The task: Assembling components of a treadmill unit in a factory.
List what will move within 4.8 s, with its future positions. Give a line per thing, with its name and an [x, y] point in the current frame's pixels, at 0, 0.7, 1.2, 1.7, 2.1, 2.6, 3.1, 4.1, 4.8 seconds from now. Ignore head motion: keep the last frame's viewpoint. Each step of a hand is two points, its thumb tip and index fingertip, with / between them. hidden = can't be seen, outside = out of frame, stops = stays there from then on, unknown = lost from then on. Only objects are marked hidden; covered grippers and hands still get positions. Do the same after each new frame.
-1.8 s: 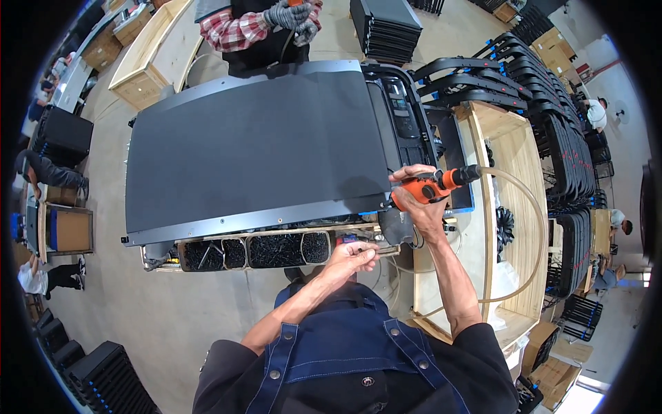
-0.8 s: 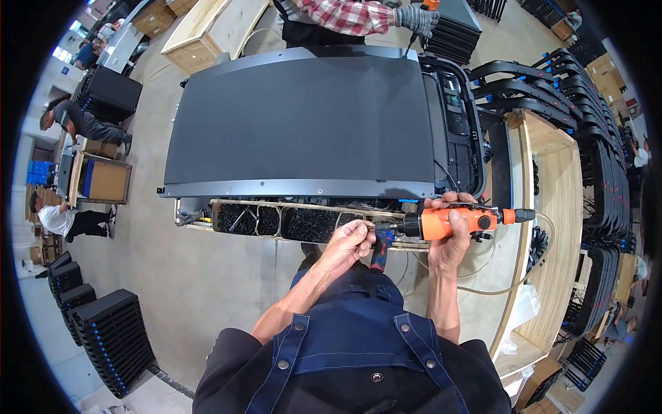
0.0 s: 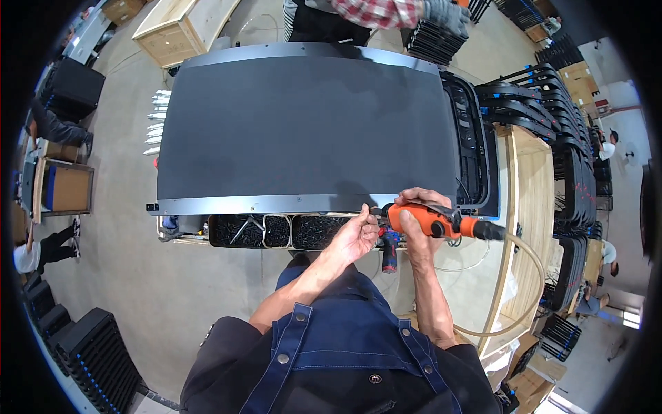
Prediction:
orange pneumatic screwdriver: [431, 220] [424, 221] [415, 207] [419, 202] [407, 221] [325, 213] [256, 203] [392, 251] [374, 237]
left hand: [362, 204]/[368, 213] [369, 205]/[381, 210] [363, 257]/[373, 255] [334, 244]/[341, 239] [314, 247]/[322, 239] [268, 215]/[280, 213] [283, 237]/[302, 248] [316, 235]/[317, 233] [289, 245]/[295, 242]
right hand: [402, 214]/[423, 195] [397, 211]/[420, 192] [383, 201]/[403, 185] [391, 203]/[405, 178] [400, 217]/[406, 189] [307, 207]/[323, 179] [233, 210]/[234, 187] [371, 248]/[389, 228] [365, 234]/[376, 209]

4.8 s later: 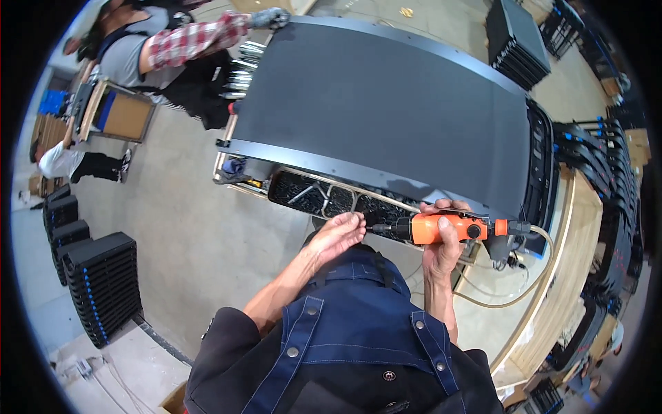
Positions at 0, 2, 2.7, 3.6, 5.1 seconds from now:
orange pneumatic screwdriver: [449, 228] [303, 150] [494, 284] [483, 253] [533, 268]
left hand: [354, 217]/[361, 216] [285, 211]/[293, 220] [361, 241]/[361, 248] [407, 279]/[406, 280] [530, 289]/[526, 288]
right hand: [443, 222]/[456, 202] [243, 146]/[254, 113] [487, 276]/[493, 280] [482, 251]/[488, 248] [552, 296]/[545, 287]

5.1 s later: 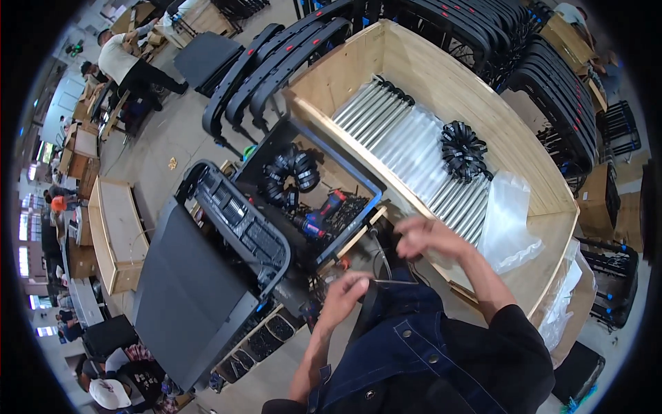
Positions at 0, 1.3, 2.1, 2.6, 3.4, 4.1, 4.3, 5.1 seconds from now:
silver roller with black pulley: hidden [412, 125] [313, 344] [300, 305] [311, 331] [164, 239] [157, 210] hidden
small black drive belt: hidden hidden [300, 197] [296, 189] [291, 296] [197, 169] [180, 157] hidden
left hand: [366, 281]/[370, 277] [400, 141]/[402, 121] [310, 339]/[318, 330] [296, 294]/[295, 283] [299, 298]/[287, 285] [173, 209]/[171, 208] [170, 223]/[167, 224] [242, 324]/[243, 323]
right hand: [408, 237]/[398, 233] [446, 166]/[439, 162] [297, 205]/[301, 206] [297, 190]/[298, 189] [303, 297]/[303, 289] [186, 179]/[201, 174] [167, 163]/[187, 161] [152, 228]/[164, 221]

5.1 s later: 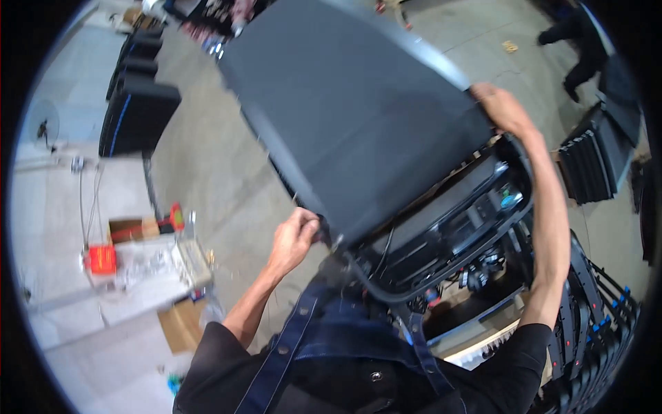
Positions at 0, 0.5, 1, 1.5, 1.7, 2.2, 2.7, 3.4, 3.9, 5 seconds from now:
black roller bolt: hidden hidden hidden hidden hidden hidden [413, 320] [329, 290] [379, 265] hidden
left hand: [319, 222]/[320, 219] [333, 249]/[332, 247] [350, 275]/[346, 271] [357, 266]/[350, 258] [356, 262]/[347, 255] [356, 260]/[347, 254] [354, 266]/[354, 257] [335, 285]/[335, 281] [362, 248]/[372, 256] [356, 254]/[363, 251]
right hand: [472, 87]/[476, 100] [490, 108]/[490, 128] [517, 149]/[515, 163] [523, 162]/[520, 165] [469, 257]/[465, 258] [406, 296]/[410, 288] [418, 320]/[418, 320] [333, 301]/[338, 301] [373, 281]/[376, 279] [420, 286]/[435, 275]

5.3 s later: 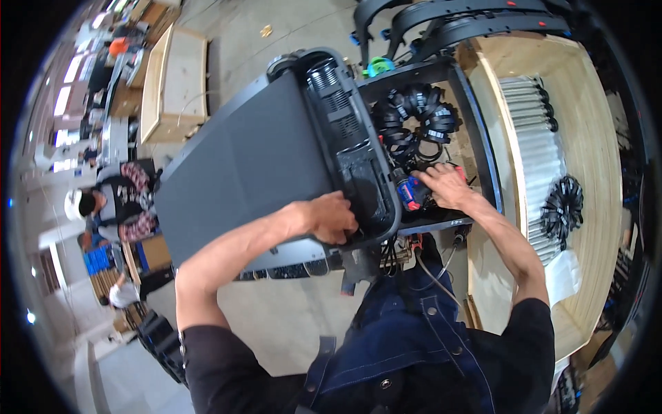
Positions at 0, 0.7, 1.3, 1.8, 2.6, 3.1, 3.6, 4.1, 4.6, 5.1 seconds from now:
treadmill deck with dark grey belt: [264, 168] [264, 168] [264, 168] [264, 168] [264, 168] [264, 168] [264, 168] [212, 219] [202, 238] [149, 237]
blue and red cordless drill with long bit: [422, 188] [462, 257] [465, 241] [461, 226] [459, 216] [501, 181] [503, 175] [512, 172] stops
left hand: [340, 242]/[342, 234] [340, 241]/[339, 235] [339, 239]/[342, 232] [339, 242]/[348, 228] [268, 228]/[254, 216] [267, 225]/[254, 214] [280, 227]/[263, 215] [248, 269]/[229, 247] [220, 283]/[207, 277] [115, 288]/[95, 274]
right hand: [438, 194]/[419, 172] [449, 275]/[453, 249] [452, 262]/[452, 251] [453, 251]/[452, 236] [455, 243]/[450, 222] [492, 185]/[498, 182] [473, 215]/[491, 204] [274, 252]/[275, 245] [269, 271]/[271, 262] [238, 246]/[243, 236]

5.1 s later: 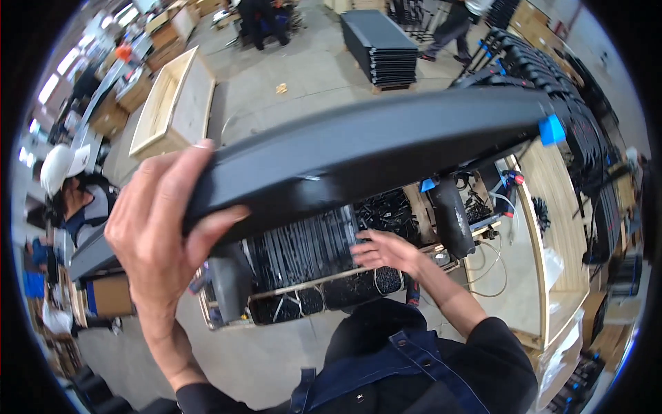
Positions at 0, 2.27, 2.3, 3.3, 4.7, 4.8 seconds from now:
treadmill deck with dark grey belt: [321, 166] [315, 205] [314, 204] [324, 200] stops
compact blue and red cordless driver: [413, 292] hidden hidden [389, 322] [450, 283] [447, 286]
left hand: [244, 209]/[203, 145] [287, 272]/[278, 261] [286, 271]/[278, 261] [287, 266]/[280, 259] [386, 286]/[381, 283] [384, 288]/[379, 284]
right hand: [383, 225]/[363, 228] [400, 249]/[396, 248] [402, 248]/[398, 247] [390, 286]/[392, 287] [451, 292]/[453, 285] [451, 290]/[456, 285]

